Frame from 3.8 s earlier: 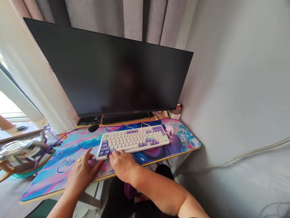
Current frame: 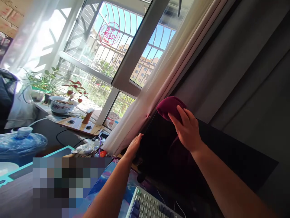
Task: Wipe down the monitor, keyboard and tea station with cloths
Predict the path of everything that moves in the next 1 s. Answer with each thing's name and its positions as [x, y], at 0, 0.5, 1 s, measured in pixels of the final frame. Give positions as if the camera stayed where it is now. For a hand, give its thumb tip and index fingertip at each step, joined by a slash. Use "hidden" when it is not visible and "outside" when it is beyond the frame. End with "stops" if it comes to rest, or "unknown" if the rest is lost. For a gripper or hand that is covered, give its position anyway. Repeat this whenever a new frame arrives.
purple cloth: [171, 109] [167, 108] [144, 142]
right hand: [178, 122]/[168, 114] [167, 121]/[161, 112] [147, 156]/[139, 151]

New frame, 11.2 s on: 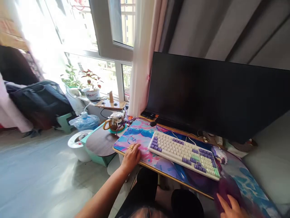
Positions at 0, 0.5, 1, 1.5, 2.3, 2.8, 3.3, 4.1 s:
purple cloth: [184, 178] [150, 163] [135, 158] [140, 133] [135, 141] [133, 146] [125, 140] [169, 174]
left hand: [139, 150]/[142, 146] [149, 193]/[153, 170] [132, 155]/[130, 142] [148, 137]/[148, 129] unknown

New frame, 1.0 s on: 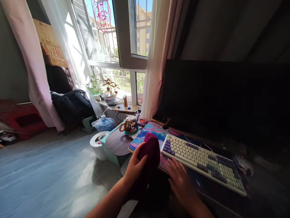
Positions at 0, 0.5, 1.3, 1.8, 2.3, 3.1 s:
purple cloth: [150, 157] [153, 135] [149, 143] [146, 147] [139, 141] [183, 178]
left hand: [147, 154]/[145, 142] [161, 139]/[161, 131] unknown
right hand: [171, 180]/[164, 164] [187, 183]/[185, 173] [188, 181]/[183, 170] [186, 181]/[183, 170] [188, 181]/[183, 167] [217, 213]/[208, 205]

